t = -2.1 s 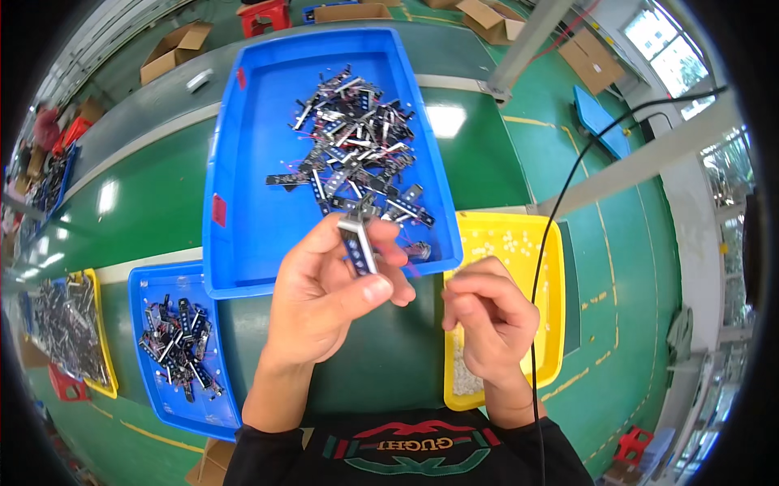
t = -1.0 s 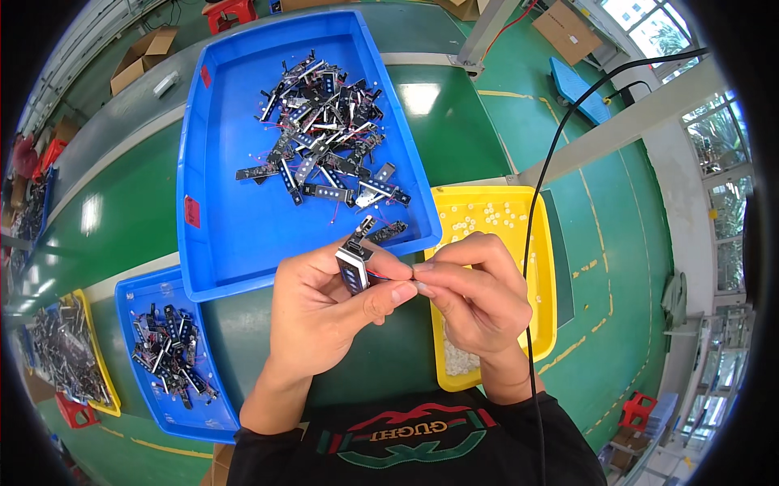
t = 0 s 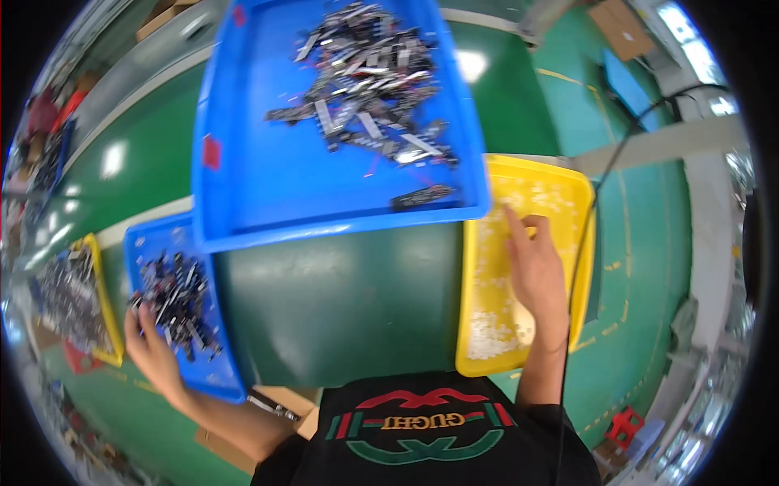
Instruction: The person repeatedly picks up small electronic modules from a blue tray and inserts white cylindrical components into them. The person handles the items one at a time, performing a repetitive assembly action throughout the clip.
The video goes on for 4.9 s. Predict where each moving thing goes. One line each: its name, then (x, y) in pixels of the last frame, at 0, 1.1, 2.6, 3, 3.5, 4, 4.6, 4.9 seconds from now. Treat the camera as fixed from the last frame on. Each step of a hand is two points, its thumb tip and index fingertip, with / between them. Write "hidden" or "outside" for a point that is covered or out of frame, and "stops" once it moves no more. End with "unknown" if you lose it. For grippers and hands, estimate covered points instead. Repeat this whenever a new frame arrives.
black electronic module with wires: (288, 114) (292, 119) (512, 263) (530, 287) (527, 304) (510, 303) (394, 277) (125, 273)
small white cylindrical cap: hidden hidden (498, 273) (504, 296) (509, 307) (507, 317) (436, 282) hidden
left hand: (142, 306)/(143, 300) (329, 126)/(300, 98) (485, 273)/(458, 217) (493, 290)/(473, 231) (500, 302)/(495, 240) (496, 311)/(490, 234) (412, 279)/(400, 209) (142, 250)/(127, 238)
right hand: (516, 244)/(512, 214) (511, 267)/(519, 261) (504, 285)/(500, 263) (500, 299)/(519, 280) (493, 301)/(522, 282) (493, 315)/(510, 291) (496, 264)/(514, 220) (510, 265)/(521, 226)

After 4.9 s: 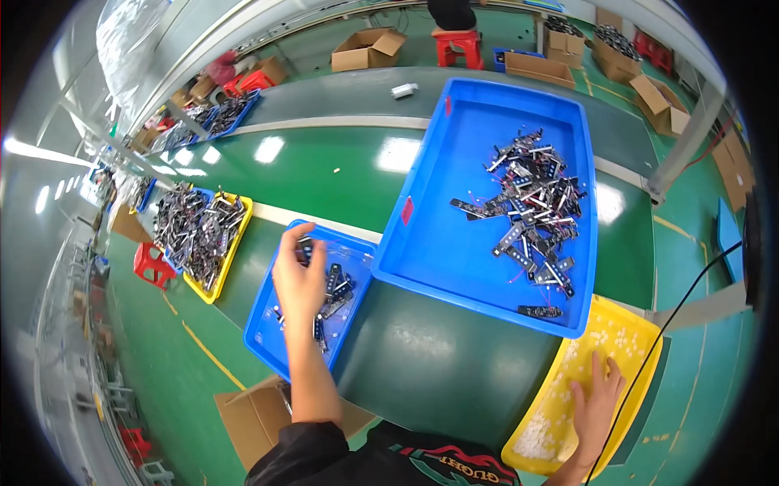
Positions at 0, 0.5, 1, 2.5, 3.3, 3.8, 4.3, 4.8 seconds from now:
black electronic module with wires: (469, 209) (469, 209) (480, 212) (584, 350) (585, 360) (587, 370) (579, 380) (288, 252)
small white cylindrical cap: hidden hidden hidden (603, 371) (606, 378) (609, 385) (605, 393) hidden
left hand: (322, 245)/(312, 229) (314, 265)/(300, 248) (457, 219)/(465, 193) (571, 356)/(589, 293) (570, 366)/(586, 299) (577, 388)/(592, 314) (566, 401)/(588, 332) (294, 258)/(284, 228)
right hand: (578, 386)/(598, 356) (572, 376)/(580, 355) (567, 382)/(568, 370) (596, 372)/(624, 357) (593, 384)/(612, 377) (596, 389)/(632, 380) (595, 396)/(624, 395) (585, 377)/(588, 364)

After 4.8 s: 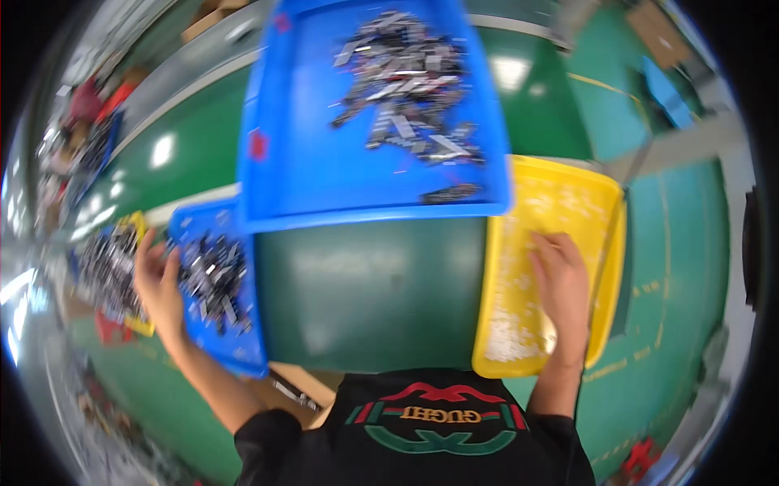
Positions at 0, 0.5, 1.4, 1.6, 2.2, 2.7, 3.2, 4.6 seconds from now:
black electronic module with wires: (348, 112) (348, 112) (346, 165) (399, 186) (444, 254) (448, 266) (434, 250) (405, 279)
small white cylindrical cap: hidden hidden hidden (504, 278) (522, 282) (525, 292) (538, 287) (480, 291)
left hand: (174, 252)/(154, 229) (197, 226)/(188, 212) (340, 135)/(345, 102) (424, 188)/(404, 133) (489, 277)/(456, 218) (491, 291)/(463, 235) (484, 265)/(443, 215) (440, 283)/(419, 269)
right hand: (539, 256)/(537, 240) (535, 257)/(539, 252) (515, 274)/(522, 264) (502, 283)/(513, 271) (513, 287)/(537, 273) (515, 288)/(532, 272) (522, 290)/(547, 275) (502, 292)/(513, 264)

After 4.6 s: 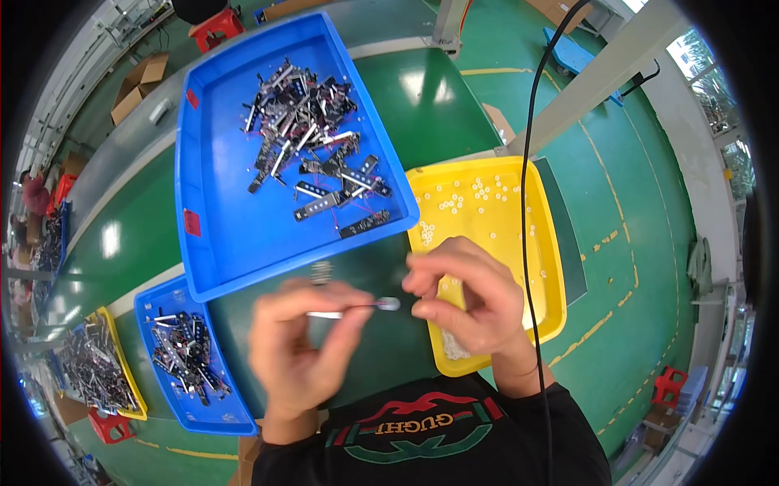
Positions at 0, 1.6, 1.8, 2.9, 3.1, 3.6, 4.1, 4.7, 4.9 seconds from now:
black electronic module with wires: (318, 207) (320, 201) (308, 205) (406, 302) (412, 299) (406, 292) (401, 295) (325, 293) (212, 319)
small white cylindrical cap: hidden hidden hidden (452, 290) (453, 290) (453, 302) (455, 303) (390, 293) (232, 300)
left hand: (354, 306)/(325, 299) (315, 218)/(321, 191) (312, 215)/(312, 187) (410, 286)/(406, 242) (423, 286)/(417, 244) (429, 301)/(421, 255) (426, 307)/(421, 262) (344, 307)/(324, 267) (213, 314)/(196, 294)
right hand: (415, 299)/(413, 272) (494, 271)/(494, 259) (493, 276)/(494, 261) (444, 288)/(462, 257) (445, 290)/(455, 260) (444, 306)/(447, 286) (445, 303)/(449, 284) (465, 264)/(469, 237) (490, 245)/(486, 226)

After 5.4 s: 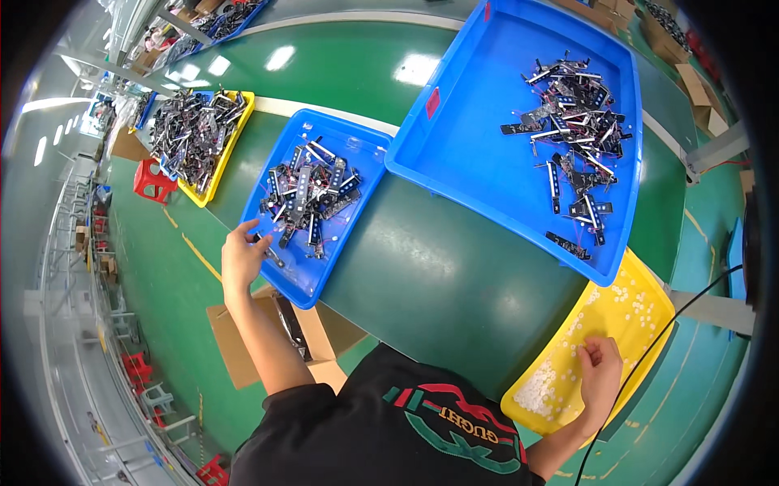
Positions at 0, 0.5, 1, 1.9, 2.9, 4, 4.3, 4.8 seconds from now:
black electronic module with wires: (268, 250) (286, 255) stops
black electronic module with wires: (554, 186) (554, 186) (548, 161) (584, 283) (566, 347) (522, 332) (293, 194) (288, 187)
small white cylindrical cap: hidden hidden (577, 364) (601, 334) (614, 343) (560, 353) hidden hidden
left hand: (269, 233)/(256, 221) (449, 171)/(461, 156) (534, 164)/(550, 156) (590, 305)/(594, 270) (587, 337)/(596, 334) (545, 340)/(546, 311) (306, 198)/(288, 186) (303, 188)/(286, 176)
right hand: (583, 353)/(590, 343) (590, 369)/(597, 352) (573, 367)/(584, 359) (594, 341)/(610, 328) (608, 344)/(629, 332) (565, 366)/(579, 344) (576, 349)/(605, 328) (565, 351)/(576, 338)

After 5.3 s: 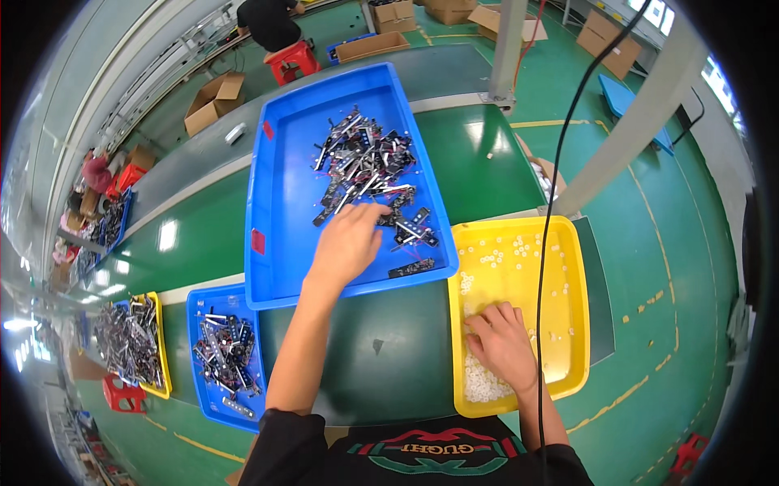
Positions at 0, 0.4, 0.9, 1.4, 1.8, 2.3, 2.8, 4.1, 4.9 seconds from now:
black electronic module with wires: (385, 219) (388, 221) (387, 248) (400, 274) (411, 275) (410, 307) (440, 364) (207, 375) hidden
small white cylindrical cap: hidden hidden hidden (489, 318) (485, 307) (470, 317) (472, 313) hidden hidden
left hand: (377, 234)/(384, 212) (385, 239)/(395, 220) (403, 259)/(407, 240) (437, 287)/(425, 272) (450, 292)/(433, 272) (457, 311)/(433, 293) (465, 319)/(446, 323) (210, 368)/(197, 367) (378, 242)/(373, 226)
right hand: (475, 337)/(473, 326) (476, 340)/(475, 333) (488, 328)/(490, 324) (487, 322)/(490, 314) (483, 315)/(485, 298) (470, 323)/(476, 306) (468, 318)/(477, 300) (507, 325)/(505, 316) (486, 345)/(490, 342)

